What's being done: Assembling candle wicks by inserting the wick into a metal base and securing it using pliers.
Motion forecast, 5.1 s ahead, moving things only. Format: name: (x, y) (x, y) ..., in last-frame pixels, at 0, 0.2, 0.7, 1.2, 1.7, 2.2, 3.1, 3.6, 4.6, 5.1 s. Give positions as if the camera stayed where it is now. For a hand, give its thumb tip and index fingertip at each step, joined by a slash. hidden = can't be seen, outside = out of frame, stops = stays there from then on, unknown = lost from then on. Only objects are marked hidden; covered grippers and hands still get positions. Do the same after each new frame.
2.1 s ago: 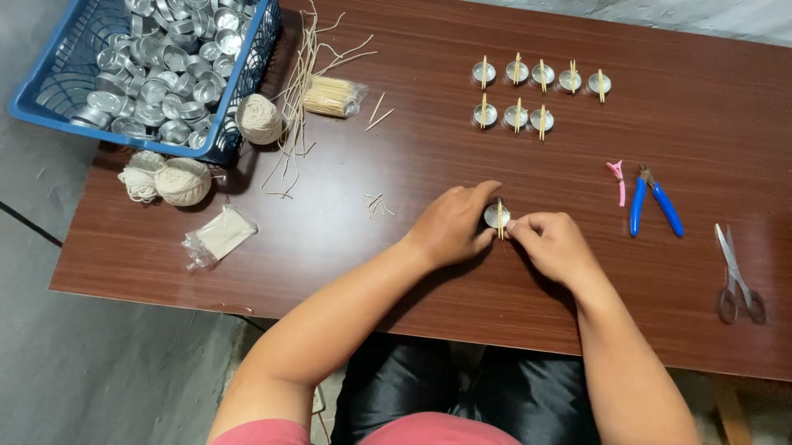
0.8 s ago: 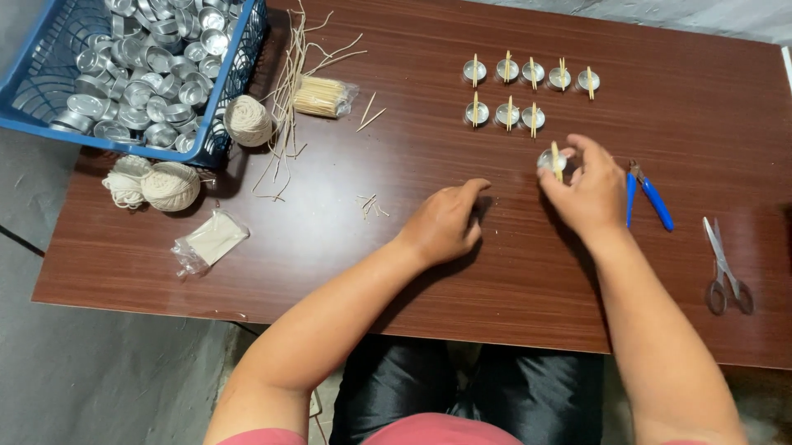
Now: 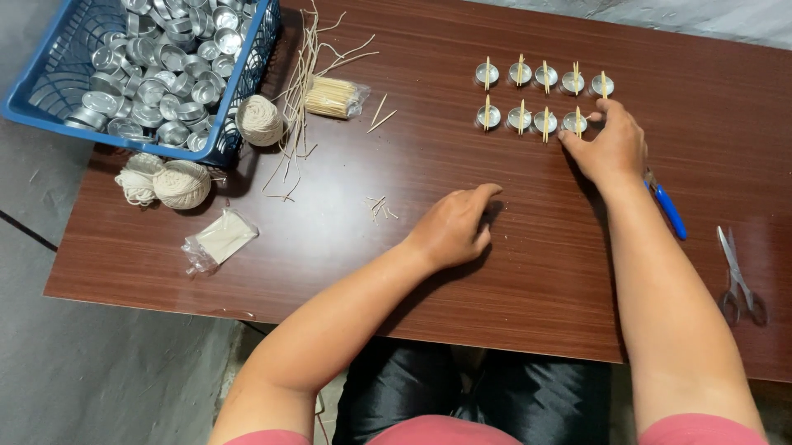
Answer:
short piece of wick: hidden hidden hidden hidden hidden hidden hidden (441, 211) (523, 230) (619, 195)
left hand: (483, 226)/(496, 189) (483, 226)/(496, 188) (485, 206)/(491, 184) (377, 196)/(380, 183) (376, 198)/(374, 196) (373, 186)/(378, 174) (373, 191)/(376, 185) (427, 211)/(431, 202) (491, 217)/(491, 203) (361, 125)/(368, 125)
right hand: (568, 137)/(598, 106) (568, 142)/(594, 121) (546, 206)/(561, 194) (550, 227)/(555, 229) (555, 227)/(559, 227) (556, 223)/(561, 227) (556, 223)/(560, 227) (534, 235)/(540, 222) (520, 224)/(518, 223) (627, 200)/(619, 201)

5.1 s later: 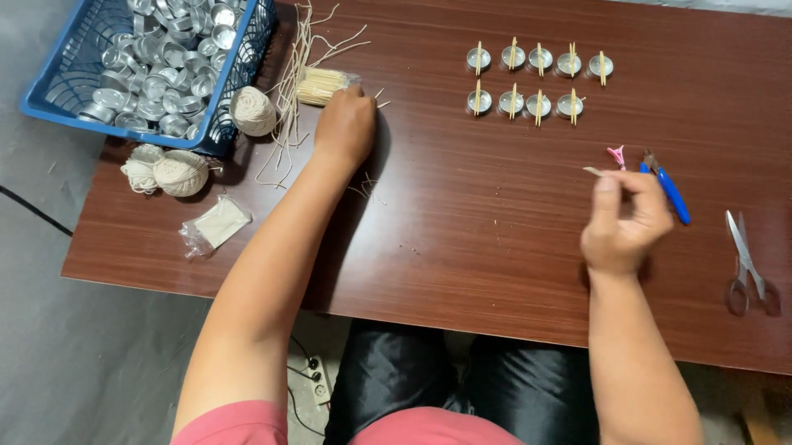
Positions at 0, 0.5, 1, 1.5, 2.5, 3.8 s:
pink plastic clip: (619, 158) (619, 158) (612, 164) (527, 169) (491, 182) (488, 178)
short piece of wick: (594, 172) (439, 218) (438, 217) (438, 217) hidden (506, 183)
wooden toothpick: (381, 106) (371, 109) (368, 111) stops
left hand: (353, 114)/(361, 114) (359, 114)/(360, 115) (401, 120)/(400, 116) (515, 168)/(533, 131) (492, 185)/(492, 173) (504, 191)/(504, 184)
right hand: (612, 179)/(605, 182) (452, 214)/(451, 209) (611, 176)/(623, 169) (529, 177)/(519, 170) (494, 198)/(494, 186) (514, 178)/(518, 181)

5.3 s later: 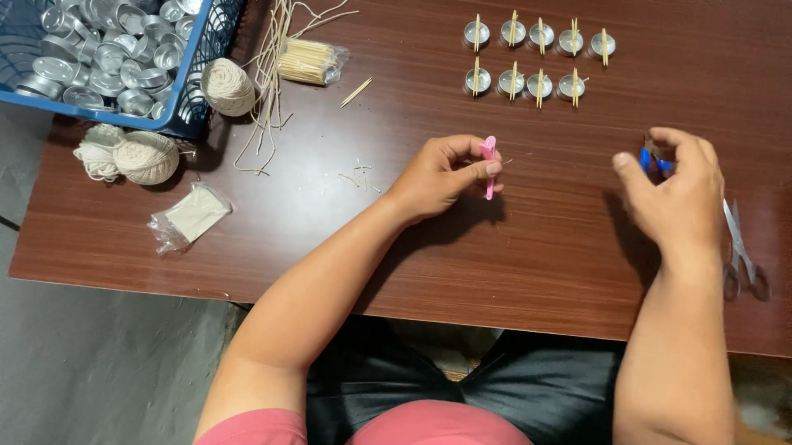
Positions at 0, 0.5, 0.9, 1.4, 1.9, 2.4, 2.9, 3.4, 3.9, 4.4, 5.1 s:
pink plastic clip: (490, 164) (490, 162) (494, 166) (497, 169) (497, 170) (497, 172) (491, 169) (496, 179) (501, 195) (507, 207) (499, 174)
blue-handled pliers: (655, 166) (641, 194) (594, 204) (531, 217) (530, 218) (524, 220) (532, 218) (542, 227) (542, 227) (541, 230) (586, 211)
left hand: (499, 168)/(495, 171) (498, 167)/(497, 169) (502, 171)/(497, 175) (506, 176)/(506, 163) (505, 177)/(506, 167) (506, 181)/(505, 169) (500, 182)/(496, 172) (505, 192)/(503, 181) (505, 207)/(502, 197) (515, 220)/(516, 208) (506, 184)/(508, 172)
right hand: (625, 159)/(652, 135) (621, 209)/(662, 184) (572, 217)/(581, 204) (531, 242)/(501, 211) (531, 244)/(500, 215) (518, 237)/(502, 223) (525, 230)/(511, 218) (560, 239)/(511, 232) (566, 239)/(511, 233) (569, 242)/(509, 237) (595, 221)/(561, 206)

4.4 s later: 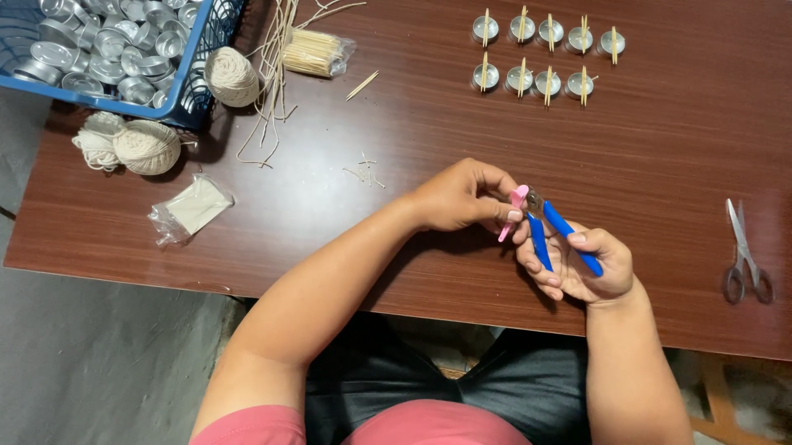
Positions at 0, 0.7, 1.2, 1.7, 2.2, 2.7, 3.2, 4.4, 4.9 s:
pink plastic clip: (515, 205) (508, 172) (525, 209) (530, 212) (523, 209) (521, 206) (527, 202) (519, 175) (520, 177)
blue-handled pliers: (551, 230) (599, 212) (572, 226) (566, 229) (570, 230) (571, 230) (578, 224) (534, 226) (533, 228)
left hand: (523, 219)/(523, 207) (516, 182)/(517, 170) (533, 233)/(533, 211) (533, 236)/(529, 218) (530, 236)/(530, 213) (531, 230)/(545, 194) (528, 219)/(529, 207) (524, 183)/(521, 164) (525, 189)/(521, 170)
right hand: (578, 242)/(516, 236) (605, 221)/(570, 206) (533, 221)/(546, 205) (530, 220)/(543, 218) (534, 218)/(550, 226) (537, 217)/(551, 227) (548, 212)/(561, 220) (510, 255)/(519, 207) (513, 249)/(517, 209)

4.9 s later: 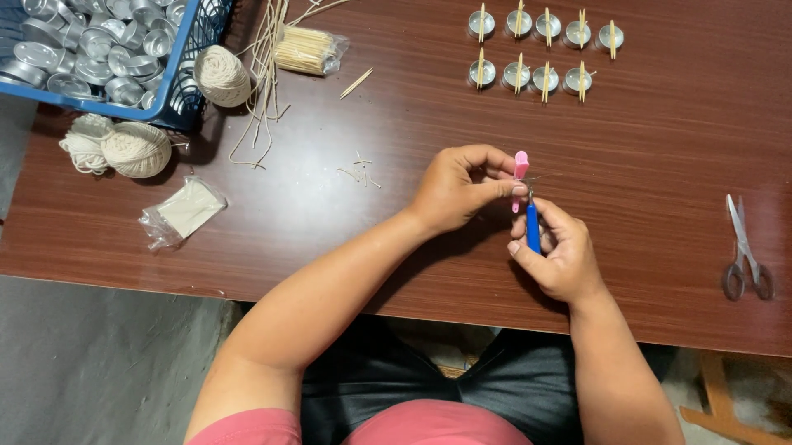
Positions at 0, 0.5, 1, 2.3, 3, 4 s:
pink plastic clip: (519, 176) (519, 176) (509, 181) (535, 212) stops
blue-handled pliers: (532, 226) (536, 223) (538, 235) (563, 222) stops
left hand: (524, 187)/(520, 168) (526, 190)/(522, 172) (514, 197)/(514, 184) (533, 236)/(536, 213) (530, 244)/(531, 215) (531, 247)/(534, 210)
right hand: (512, 248)/(516, 207) (516, 236)/(517, 206) (524, 259)/(510, 234) (528, 224)/(552, 205) (527, 222)/(549, 206) (539, 221)/(553, 209)

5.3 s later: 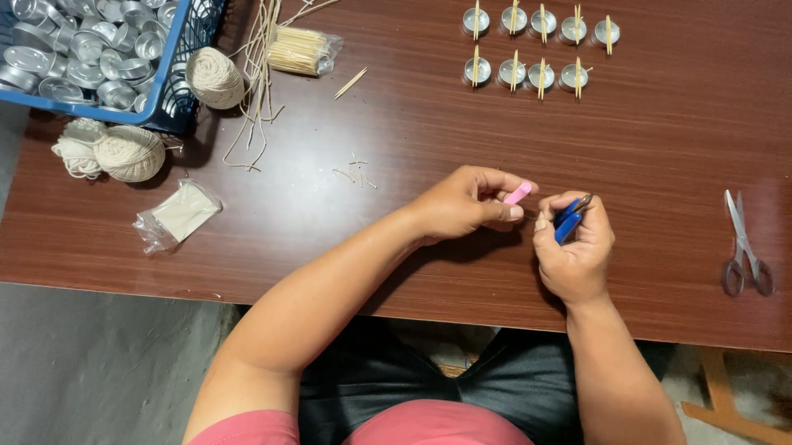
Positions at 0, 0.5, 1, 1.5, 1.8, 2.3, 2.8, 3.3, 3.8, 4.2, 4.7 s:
pink plastic clip: (517, 195) (518, 186) (513, 169) (516, 174) (518, 176) (517, 176) (520, 174) (485, 165) (488, 179) (491, 187) (492, 179)
blue-handled pliers: (569, 219) (582, 215) (537, 231) (531, 233) (530, 233) (533, 229) (537, 226) (538, 237) (532, 238) (536, 234) (562, 219)
short piece of wick: hidden hidden hidden hidden hidden hidden hidden (523, 199) (518, 202) (524, 197) (567, 176)
left hand: (523, 213)/(533, 191) (524, 204)/(524, 187) (522, 185)/(520, 162) (525, 193)/(524, 168) (523, 193)/(523, 170) (525, 196)/(523, 172) (521, 190)/(521, 173) (507, 165)/(511, 163) (511, 196)/(523, 192) (516, 213)/(523, 203) (499, 186)/(507, 178)
right hand: (541, 215)/(555, 206) (553, 208)/(571, 193) (516, 244)/(517, 212) (510, 244)/(505, 218) (507, 240)/(506, 219) (514, 235)/(513, 214) (515, 230)/(514, 213) (516, 248)/(508, 232) (511, 251)/(502, 236) (514, 245)/(506, 233) (538, 222)/(534, 205)

